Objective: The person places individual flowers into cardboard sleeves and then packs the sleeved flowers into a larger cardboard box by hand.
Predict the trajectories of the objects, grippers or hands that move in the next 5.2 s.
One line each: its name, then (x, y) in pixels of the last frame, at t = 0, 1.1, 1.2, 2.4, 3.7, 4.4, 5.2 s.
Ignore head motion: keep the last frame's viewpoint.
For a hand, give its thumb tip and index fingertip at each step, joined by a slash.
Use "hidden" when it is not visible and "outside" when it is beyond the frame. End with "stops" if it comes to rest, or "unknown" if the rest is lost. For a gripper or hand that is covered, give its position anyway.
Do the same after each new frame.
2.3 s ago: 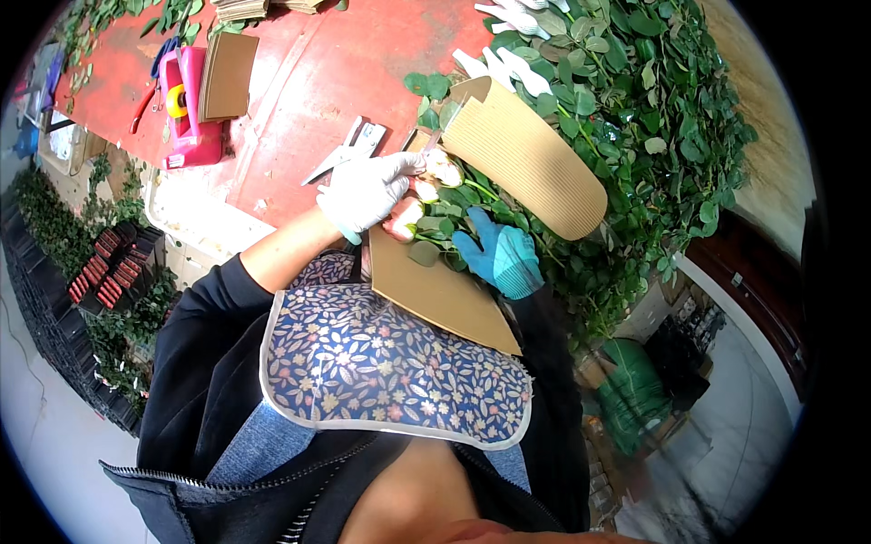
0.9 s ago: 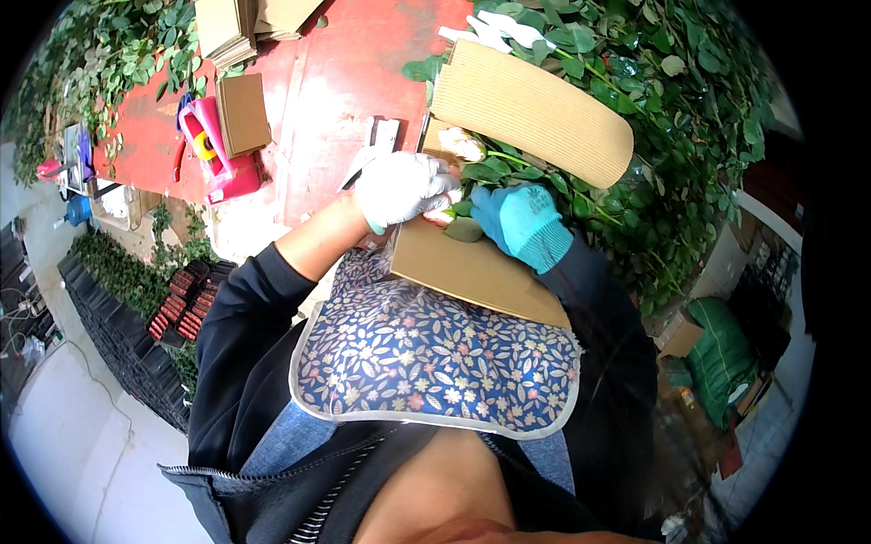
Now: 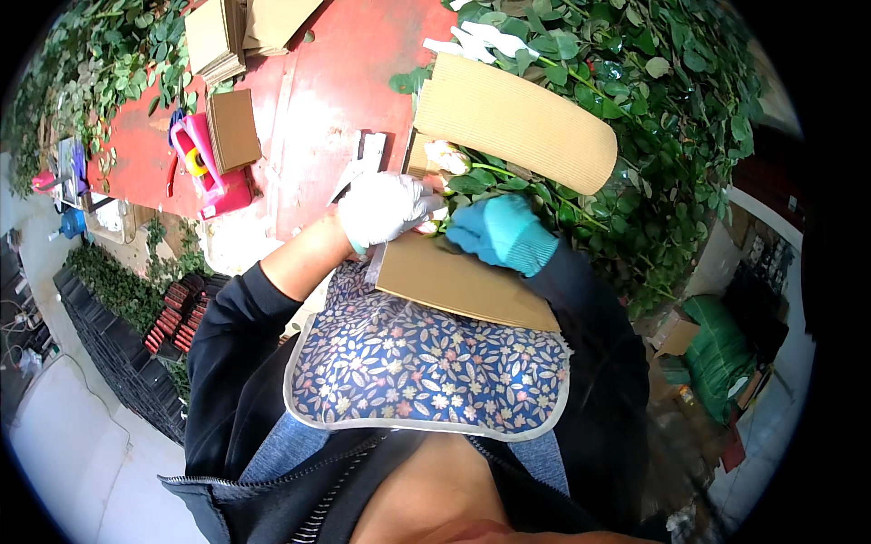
pale pink rose: (485, 169) (483, 171) (483, 172) (469, 175) (474, 164) (471, 157) (480, 156)
left hand: (423, 215)/(437, 200) (424, 220)/(439, 203) (423, 220)/(438, 203) (417, 210)/(437, 199) (415, 200)/(441, 187) (411, 166)/(435, 156) (414, 195)/(436, 182)
right hand: (458, 229)/(469, 225) (482, 179)/(488, 168) (483, 179)/(490, 169) (463, 172)/(463, 150) (474, 158)/(481, 147) (466, 171)/(471, 147) (474, 181)/(468, 150)

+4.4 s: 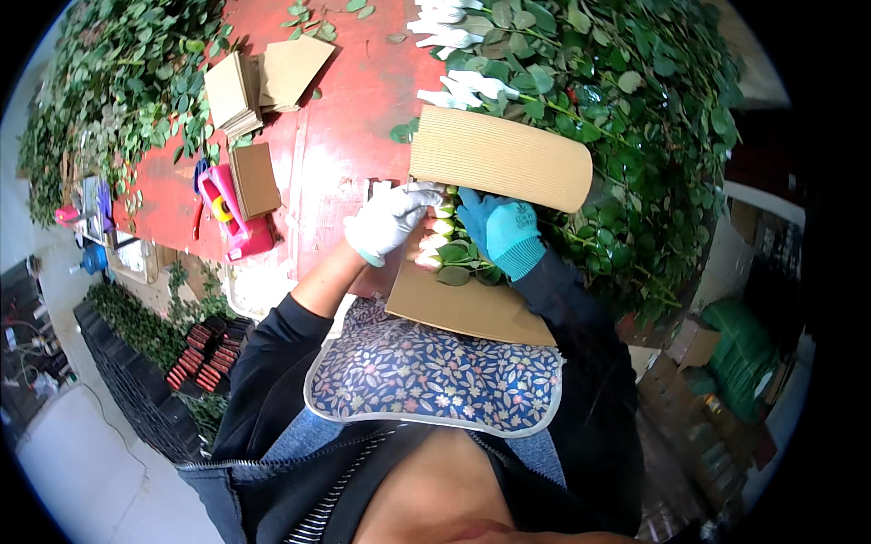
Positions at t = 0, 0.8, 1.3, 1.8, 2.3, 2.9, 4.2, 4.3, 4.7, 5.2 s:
pale pink rose: (471, 231) (471, 231) (471, 231) (469, 239) (468, 234) (469, 228) (467, 239) (467, 239) (468, 246) (468, 249)
left hand: (416, 209)/(437, 199) (421, 236)/(440, 222) (420, 224)/(424, 217) (423, 231)/(429, 224) (443, 223)/(444, 214) (434, 233)/(439, 216) (439, 226)/(449, 217) (435, 230)/(443, 222) (433, 243)/(443, 225) (429, 237)/(444, 221)
right hand: (467, 210)/(469, 187) (475, 218)/(468, 189) (472, 217)/(468, 187) (473, 217)/(465, 186) (476, 222)/(469, 193) (470, 231)/(480, 227) (468, 227)/(476, 226) (468, 228)/(476, 229) (461, 250)/(471, 247) (465, 267)/(470, 261)

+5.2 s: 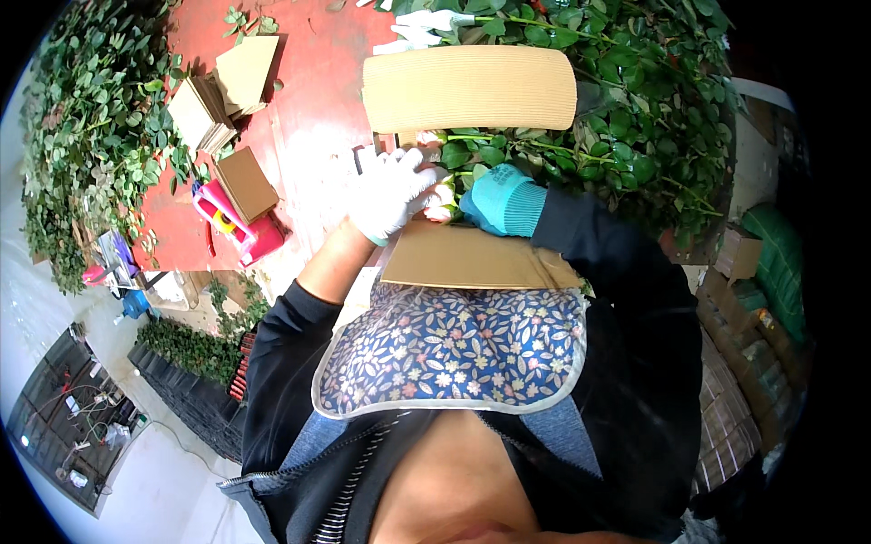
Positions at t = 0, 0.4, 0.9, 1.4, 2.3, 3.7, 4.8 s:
large corrugated cardboard sheet: (470, 88) (470, 88) (473, 67) (511, 199) (462, 63) stops
left hand: (429, 193)/(440, 173) (426, 192)/(436, 176) (426, 185)/(429, 164) (427, 129)/(466, 132) (417, 206)/(433, 191) (448, 211)/(442, 186) (447, 200)/(455, 167)
right hand: (477, 215)/(481, 208) (501, 176)/(499, 160) (680, 113)/(621, 49) (630, 112)/(610, 110) (477, 187)/(483, 174) (480, 154)/(486, 144) (478, 147)/(469, 116)

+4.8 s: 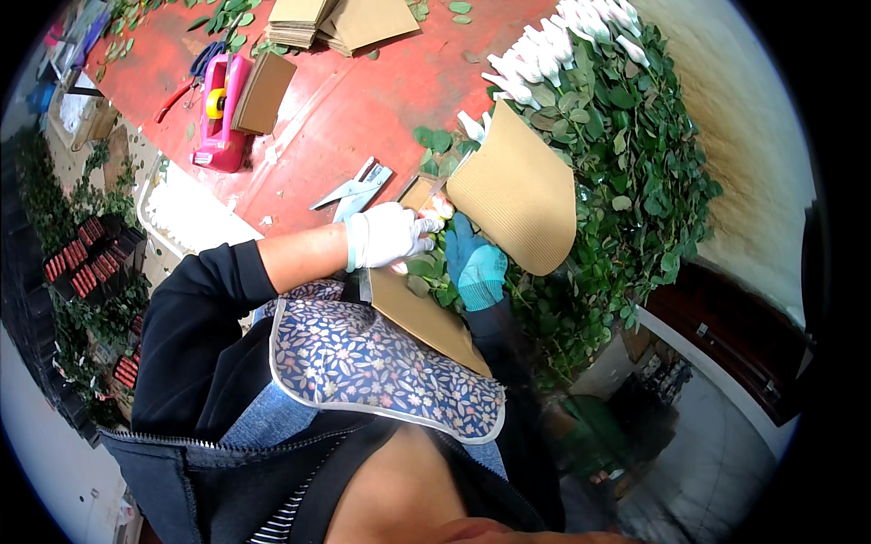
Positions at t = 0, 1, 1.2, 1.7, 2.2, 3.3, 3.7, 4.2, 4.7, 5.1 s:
large corrugated cardboard sheet: (517, 188) (516, 181) (507, 253) (422, 239) (455, 266) (418, 282) (425, 304) (447, 280) (439, 290) (426, 293)
small cardboard rectangle: (267, 92) (267, 92) (267, 92) (267, 92) (267, 92) (260, 79) (428, 232) (432, 217) (431, 221) (427, 226)
left hand: (402, 257)/(427, 240) (385, 236)/(424, 205) (384, 236)/(421, 205) (363, 201)/(385, 187) (408, 257)/(406, 256) (243, 84)/(238, 48) (412, 239)/(420, 220) (420, 245)/(408, 224) (404, 262)/(403, 224) (408, 242)/(422, 205)
right hand: (448, 238)/(460, 212) (584, 232)/(606, 213) (614, 275)/(608, 248) (426, 240)/(436, 212) (446, 268)/(457, 229) (434, 262)/(432, 228) (437, 267)/(441, 246) (430, 267)/(438, 217) (423, 267)/(434, 218) (420, 268)/(430, 220)

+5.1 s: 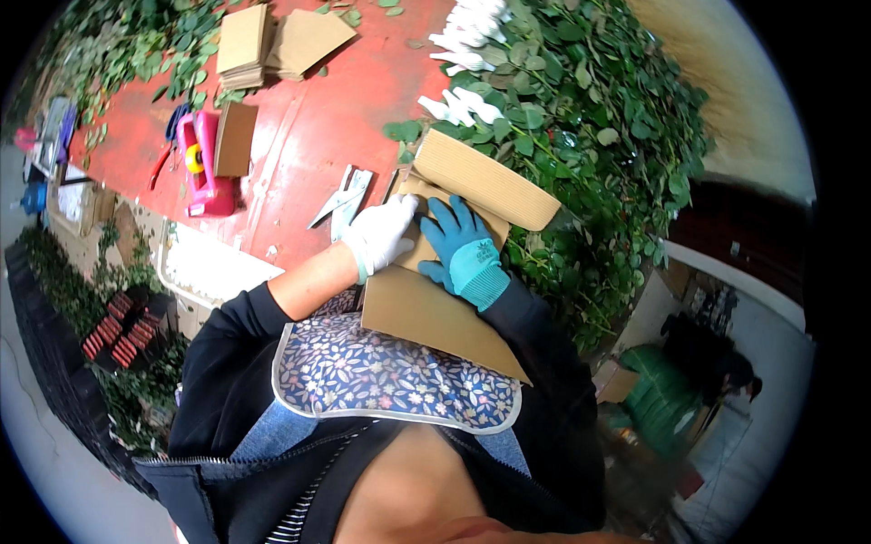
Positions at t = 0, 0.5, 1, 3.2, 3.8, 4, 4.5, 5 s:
large corrugated cardboard sheet: (438, 288) (439, 291) (420, 283) (467, 266) stops
small cardboard rectangle: (422, 224) (413, 228) (398, 217) (405, 231) (406, 228) (407, 231) stops
rose with white net sleeve: hidden hidden hidden (516, 153) (564, 110) (525, 121) (516, 117) (536, 124)
left hand: (407, 244)/(410, 206) (411, 242)/(428, 190) (389, 247)/(413, 188) (402, 260)/(406, 220) stops
right hand: (426, 266)/(423, 218) (419, 263)/(420, 220) (407, 253)/(406, 217) (542, 163)/(534, 140) (574, 131)/(573, 107) (541, 132)/(533, 115) (570, 22)/(571, 18) (556, 117)/(556, 107)

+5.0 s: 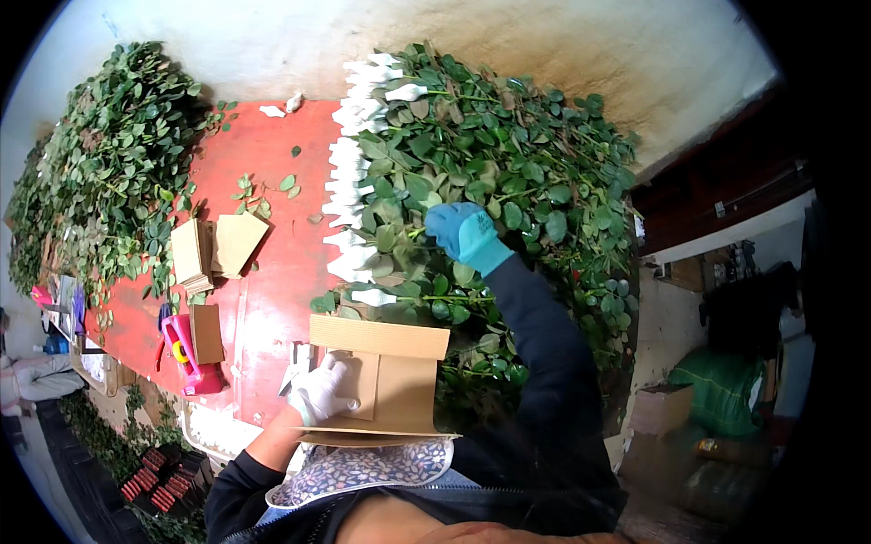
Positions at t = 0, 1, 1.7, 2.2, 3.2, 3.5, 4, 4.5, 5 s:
large corrugated cardboard sheet: (388, 401) (388, 401) (388, 401) (380, 445) (384, 404) stops
small cardboard rectangle: (357, 385) hidden hidden (365, 366) (356, 383) (350, 389) (351, 385) (354, 379) (358, 384)
rose with white net sleeve: (435, 245) hidden hidden (414, 413) stops
rose with white net sleeve: (476, 101) (476, 101) (476, 101) (476, 101) (476, 101) (465, 97) (471, 213) (494, 227) (434, 143)
left hand: (358, 407)/(348, 376) (344, 380)/(351, 362) (354, 380)/(363, 362) (361, 410)/(353, 359) (349, 410)/(345, 370) (348, 406)/(342, 379) (348, 417)/(342, 375) (351, 413)/(346, 369) (356, 416)/(348, 373)
right hand: (440, 234)/(434, 226) (454, 413)/(446, 396) (449, 408)/(449, 387) (408, 458)/(393, 409) (465, 150)/(469, 148) (448, 99)/(447, 92) (432, 228)/(424, 212) (468, 227)/(461, 216) (408, 140)/(402, 127)

